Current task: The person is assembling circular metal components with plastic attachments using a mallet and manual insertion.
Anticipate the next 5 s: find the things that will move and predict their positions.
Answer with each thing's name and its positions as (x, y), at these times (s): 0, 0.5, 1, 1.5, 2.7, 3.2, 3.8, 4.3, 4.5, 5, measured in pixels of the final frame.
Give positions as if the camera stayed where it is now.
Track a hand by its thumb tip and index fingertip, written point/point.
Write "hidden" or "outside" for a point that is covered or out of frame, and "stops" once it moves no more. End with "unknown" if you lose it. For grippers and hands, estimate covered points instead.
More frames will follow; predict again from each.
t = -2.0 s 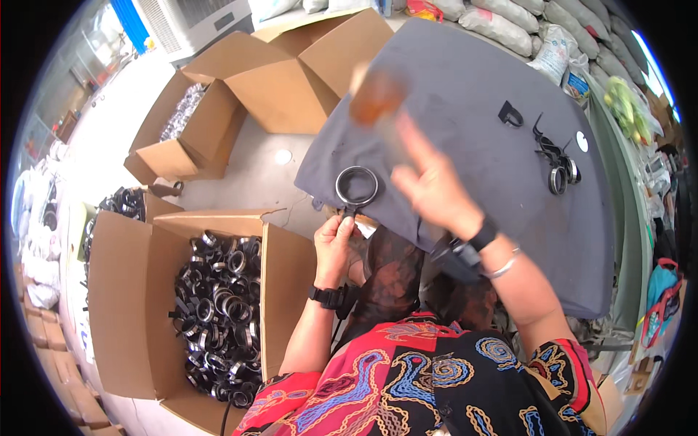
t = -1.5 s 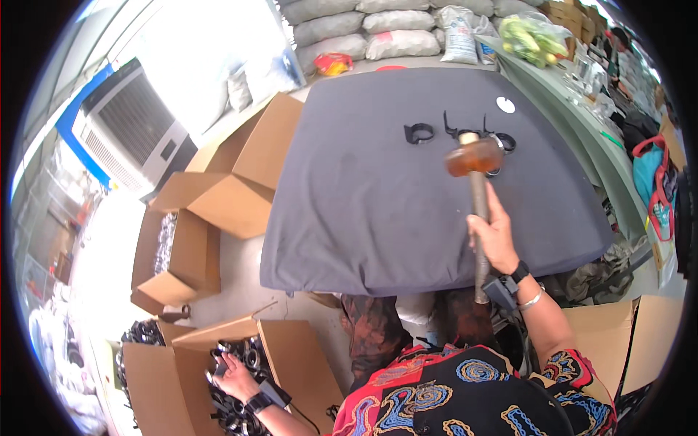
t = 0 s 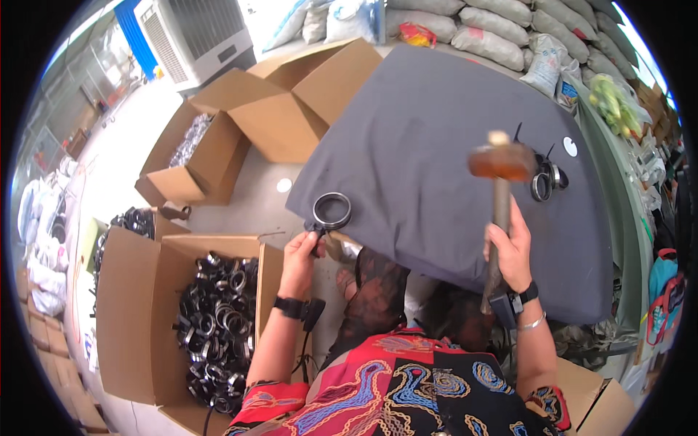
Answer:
amber-headed mallet with wooden handle: (501, 205) (363, 200) (390, 222) (353, 232) (381, 224) (547, 239) (543, 247) (546, 238) (500, 189) (385, 191)
metal ring with black plastic clamp: (332, 210) (343, 207) (338, 210) (332, 218) (329, 211) (216, 268) hidden hidden hidden hidden
metal ring with black plastic clamp: (541, 186) (541, 186) (541, 186) (541, 186) (541, 186) (541, 186) (541, 186) (409, 168) (339, 206) (333, 207)
left hand: (314, 235)/(322, 241) (332, 237)/(337, 246) (330, 237)/(334, 246) (327, 239)/(333, 245) (325, 239)/(332, 248) (200, 264)/(211, 253) (506, 166)/(515, 160) (373, 186)/(373, 200) (320, 230)/(325, 240) (329, 239)/(334, 249)
right hand: (490, 227)/(501, 190) (361, 205)/(351, 161) (389, 241)/(394, 199) (362, 257)/(346, 208) (380, 245)/(380, 202) (532, 246)/(555, 225) (531, 254)/(554, 240) (532, 246)/(553, 227) (496, 208)/(510, 164) (382, 206)/(384, 166)

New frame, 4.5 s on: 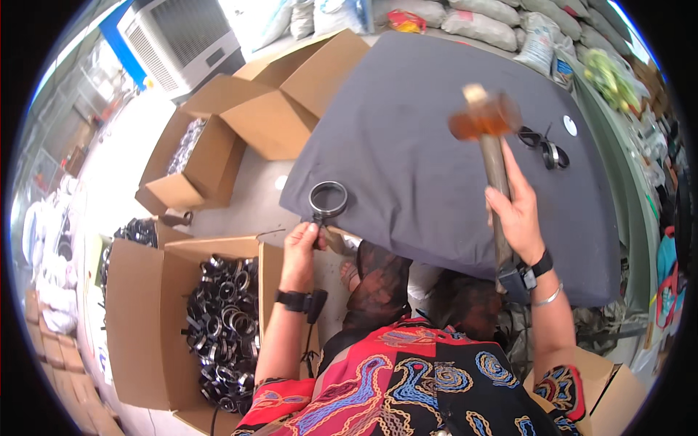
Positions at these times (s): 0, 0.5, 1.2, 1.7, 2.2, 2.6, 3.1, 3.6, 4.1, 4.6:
amber-headed mallet with wooden handle: (495, 169) (375, 179) (358, 246) (302, 153) (368, 197) (542, 203) (560, 230) (558, 225) (550, 216) (369, 107)
metal ring with black plastic clamp: (328, 198) (326, 200) (325, 208) (325, 204) (323, 206) (207, 296) hidden hidden hidden hidden
metal ring with black plastic clamp: (551, 155) (551, 155) (551, 155) (551, 155) (551, 155) (551, 155) (551, 155) (543, 160) (316, 198) (326, 199)
left hand: (314, 224)/(320, 234) (324, 232)/(330, 242) (328, 234)/(334, 240) (328, 234)/(335, 243) (324, 235)/(332, 244) (201, 292)/(211, 286) (499, 127)/(512, 118) (522, 153)/(527, 142) (319, 214)/(325, 226) (322, 227)/(329, 237)
right hand: (491, 189)/(504, 142) (373, 195)/(372, 153) (375, 264)/(353, 223) (322, 194)/(295, 144) (368, 218)/(367, 173) (528, 217)/(550, 191) (549, 239)/(570, 224) (547, 235)/(568, 220) (546, 212)/(558, 193) (368, 162)/(358, 98)

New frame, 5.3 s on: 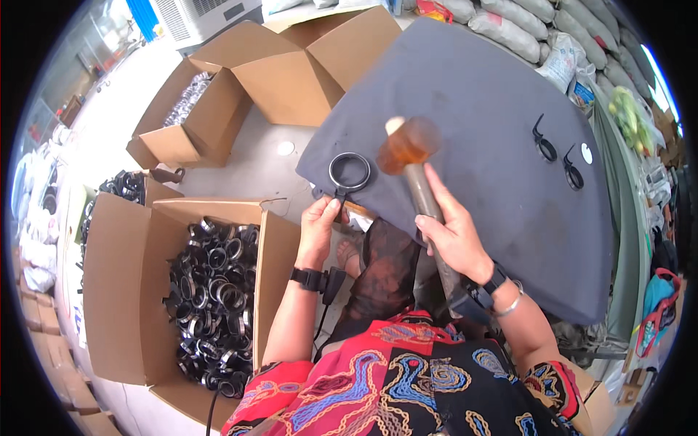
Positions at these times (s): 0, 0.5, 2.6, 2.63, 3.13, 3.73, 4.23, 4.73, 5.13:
amber-headed mallet with wooden handle: (422, 194) (358, 205) (575, 253) (576, 253) (573, 248) (511, 196) (418, 173) (433, 192) (432, 218)
metal ring with black plastic clamp: (546, 149) (546, 149) (546, 149) (546, 149) (503, 141) (366, 180) (373, 183) (364, 178) (368, 182)
left hand: (338, 205)/(344, 215) (341, 202)/(348, 211) (535, 140)/(545, 133) (533, 137)/(541, 130) (492, 151)/(477, 153) (346, 209)/(352, 221) (354, 210)/(357, 221) (351, 204)/(356, 215) (359, 207)/(364, 218)
right hand: (423, 219)/(433, 168) (378, 229)/(364, 178) (566, 257)/(579, 246) (566, 257)/(579, 247) (565, 252)/(579, 241) (506, 223)/(512, 185) (415, 187)/(416, 137) (437, 215)/(444, 165) (434, 246)/(436, 196)

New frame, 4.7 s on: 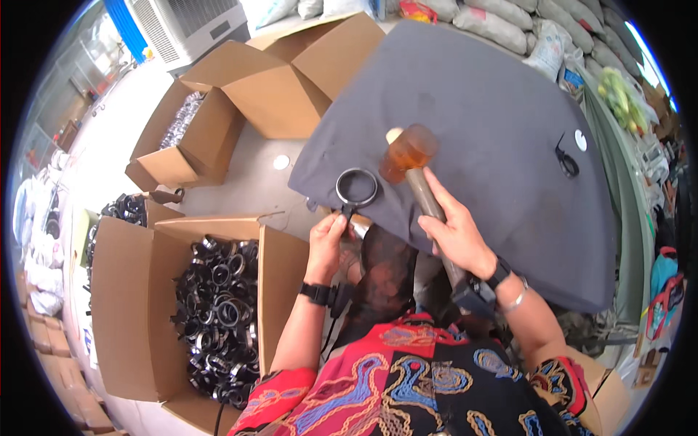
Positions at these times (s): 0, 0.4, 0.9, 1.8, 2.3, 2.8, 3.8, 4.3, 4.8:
amber-headed mallet with wooden handle: (424, 196) (425, 222) (364, 213) (442, 170) (409, 235) (379, 163) (579, 246) (570, 241) (572, 241)
metal ring with black plastic clamp: (357, 187) (361, 191) (370, 187) (363, 191) (360, 187) (304, 186) hidden hidden hidden
metal ring with black plastic clamp: (568, 165) (568, 165) (568, 165) (568, 165) (568, 165) (568, 165) (568, 165) (568, 165) (521, 162)
left hand: (345, 214)/(352, 225) (354, 217)/(360, 227) (357, 218)/(364, 227) (350, 220)/(357, 231) (353, 215)/(361, 224) (311, 221)/(319, 224) (313, 155)/(311, 141) (549, 147)/(559, 144) (489, 175)/(475, 174)
right hand: (430, 219)/(433, 168) (430, 249)/(427, 200) (383, 230)/(357, 185) (443, 209)/(449, 160) (419, 256)/(415, 207) (391, 195)/(385, 142) (573, 244)/(581, 237) (556, 246)/(575, 238) (561, 244)/(576, 234)

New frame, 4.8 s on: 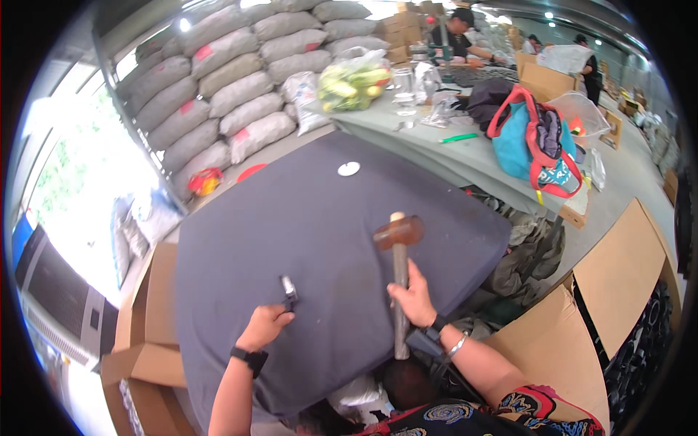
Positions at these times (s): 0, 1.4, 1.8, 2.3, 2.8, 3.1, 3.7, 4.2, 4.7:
amber-headed mallet with wooden handle: (400, 267) (254, 399) (255, 424) (167, 399) (223, 388) (214, 385) (277, 356) (287, 351) (289, 348)
metal ring with black plastic clamp: (288, 290) (222, 410) (224, 410) (224, 411) (225, 409) (222, 407) outside outside outside
left hand: (290, 315)/(284, 324) (244, 427)/(257, 429) (245, 422)/(258, 425) (247, 426)/(259, 430) (245, 426)/(257, 426) (240, 423)/(253, 424) outside outside outside
right hand: (391, 286)/(400, 255) (268, 415)/(244, 388) (277, 429)/(238, 414) (194, 416)/(159, 387) (231, 402)/(212, 376) (230, 393)/(199, 369) (283, 373)/(270, 340) (285, 363)/(274, 336) (287, 361)/(278, 332)

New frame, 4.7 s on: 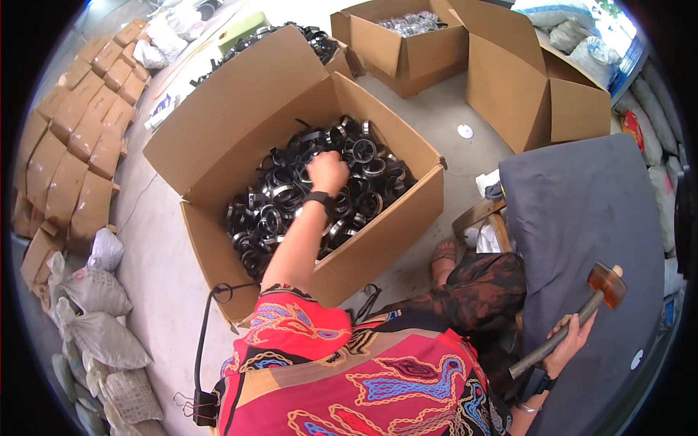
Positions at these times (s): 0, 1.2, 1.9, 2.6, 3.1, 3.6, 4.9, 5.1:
amber-headed mallet with wooden handle: (583, 314) (581, 316) (583, 315) (598, 355) (596, 379) (590, 413) (582, 425) (582, 425)
left hand: (339, 163)/(337, 159) (292, 201)/(283, 201) (318, 197)/(306, 181) (281, 211)/(266, 205) (324, 161)/(312, 161) (343, 151)/(335, 150) (554, 177)/(560, 163) (581, 313)/(603, 306)
right hand: (578, 314)/(594, 302) (577, 316)/(591, 305) (579, 317)/(593, 305) (601, 348)/(607, 342) (598, 375)/(605, 368) (593, 407)/(600, 408) unknown

